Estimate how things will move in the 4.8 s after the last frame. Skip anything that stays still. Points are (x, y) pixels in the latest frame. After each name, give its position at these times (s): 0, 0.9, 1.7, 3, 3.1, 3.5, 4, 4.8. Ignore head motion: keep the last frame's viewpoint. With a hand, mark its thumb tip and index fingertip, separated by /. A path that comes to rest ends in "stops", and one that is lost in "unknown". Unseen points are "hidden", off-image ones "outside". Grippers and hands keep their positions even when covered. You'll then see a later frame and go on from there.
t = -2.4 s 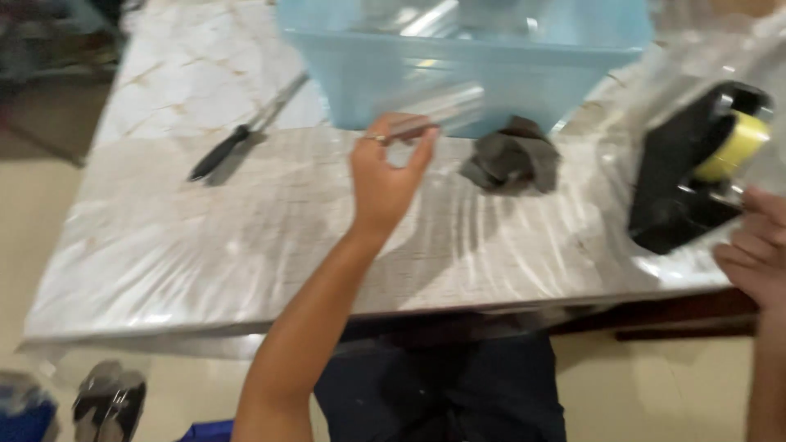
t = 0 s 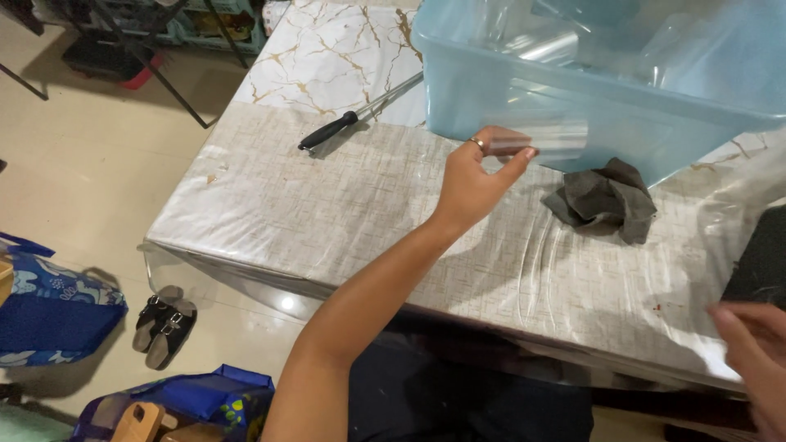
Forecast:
rolled clear plastic sheet: (537, 138) (551, 156) (564, 159) (568, 168) (568, 167) (565, 169) (556, 165) (558, 169)
left hand: (531, 154)/(526, 146) (536, 168)/(533, 158) (549, 180)/(548, 170) (549, 186)/(556, 180) (550, 186)/(557, 180) (548, 188)/(553, 180) (538, 182)/(544, 174) (545, 196)/(535, 178)
right hand: (714, 315)/(712, 316) (581, 190)/(578, 190) (569, 190)/(566, 193) (571, 193)/(568, 196) (572, 194)/(568, 197) (569, 195)/(566, 200) (566, 191)/(577, 204) (575, 189)/(572, 190)

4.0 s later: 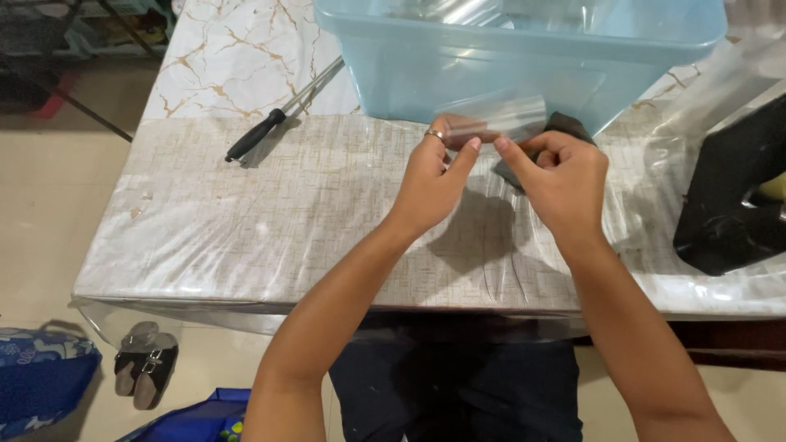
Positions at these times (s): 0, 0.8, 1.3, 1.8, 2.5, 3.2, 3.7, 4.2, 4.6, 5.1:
light blue plastic bin: (510, 55) (510, 55) (510, 55) (510, 55) (510, 55) (602, 8) (592, 29) (535, 37) stops
dark grey cloth: (555, 138) (555, 138) (555, 138) (555, 138) (555, 138) (555, 138) (555, 138) (555, 138) (537, 182) (617, 125)
rolled clear plastic sheet: (491, 120) (494, 123) (585, 111) outside hidden hidden hidden hidden hidden hidden
curled clear plastic sheet: hidden hidden hidden hidden hidden (523, 28) (512, 18) (504, 67) (478, 132) (453, 149)
left hand: (476, 141)/(480, 132) (485, 154)/(474, 138) (464, 130)/(470, 107) (460, 121)/(459, 104) (471, 136)/(478, 124) (507, 97)/(505, 31) (506, 70)/(486, 23) (471, 126)/(447, 32) (486, 150)/(472, 77) (446, 116)/(439, 97)
right hand: (505, 145)/(520, 156) (513, 142)/(512, 143) (617, 127)/(616, 140) outside (689, 59)/(718, 24) (591, 187)/(584, 176) (581, 187)/(572, 176) (571, 148)/(603, 121) (529, 234)/(557, 177) (617, 156)/(648, 144)

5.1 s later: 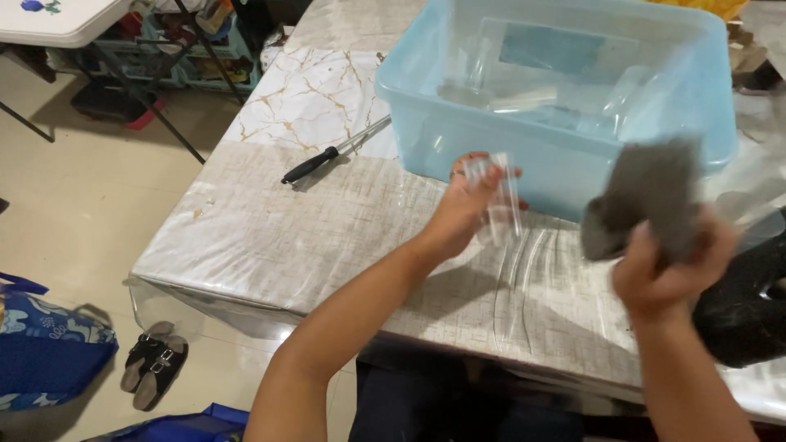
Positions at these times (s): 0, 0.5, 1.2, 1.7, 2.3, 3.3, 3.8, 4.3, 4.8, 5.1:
dark grey cloth: (645, 199) (556, 205) (505, 216) (541, 193) (516, 222) (522, 207) (526, 212) (525, 218) (567, 200) (523, 232)
curled clear plastic sheet: (495, 196) (523, 211) hidden hidden (546, 213) (547, 197) (549, 202) (550, 227) (575, 226) (547, 248)
left hand: (494, 166)/(489, 154) (534, 199)/(530, 169) (533, 218)/(534, 175) (516, 201)/(523, 180) (487, 166)/(543, 153) (502, 163)/(542, 159) (504, 171)/(544, 167) (500, 163)/(541, 158) (526, 228)/(541, 204) (512, 171)/(543, 175)
right hand: (642, 223)/(671, 217) (560, 227)/(563, 212) (509, 256)/(508, 224) (527, 237)/(521, 213) (530, 242)/(518, 207) (532, 262)/(510, 210) (535, 256)/(518, 215) (575, 249)/(533, 225) (549, 242)/(556, 198) (523, 263)/(516, 219)

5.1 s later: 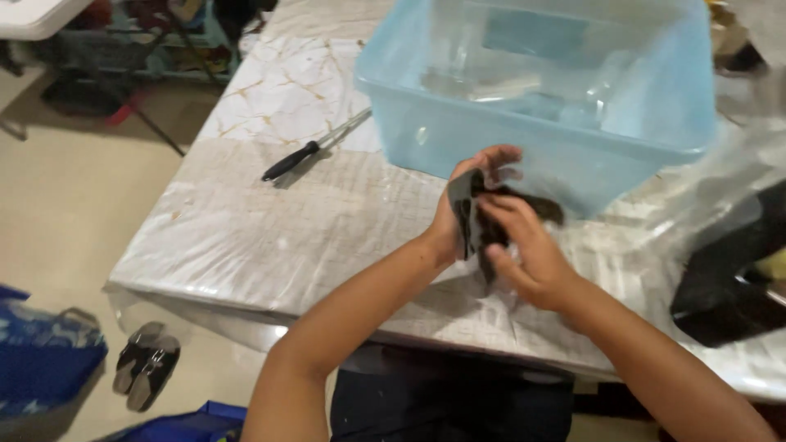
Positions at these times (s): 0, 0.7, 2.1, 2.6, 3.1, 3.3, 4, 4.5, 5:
dark grey cloth: (491, 219) (466, 213) (555, 180) (477, 244) (507, 212) (466, 245) (430, 272) stops
curled clear plastic sheet: (516, 233) (506, 307) (527, 324) (489, 308) (522, 287) (480, 288) (414, 273) (414, 282) (417, 275)
left hand: (479, 155)/(512, 158) (461, 171)/(478, 159) (495, 182)/(542, 182) (427, 162)/(463, 174) (467, 158)/(517, 144) (429, 144)/(492, 130) (376, 142)/(406, 135) stops
right hand: (491, 250)/(483, 206) (487, 281)/(482, 213) (508, 225)/(546, 155) (478, 306)/(458, 276) (495, 279)/(481, 225) (484, 316)/(479, 279) (437, 374)/(401, 336) (426, 380)/(411, 337) (476, 358)/(413, 308)

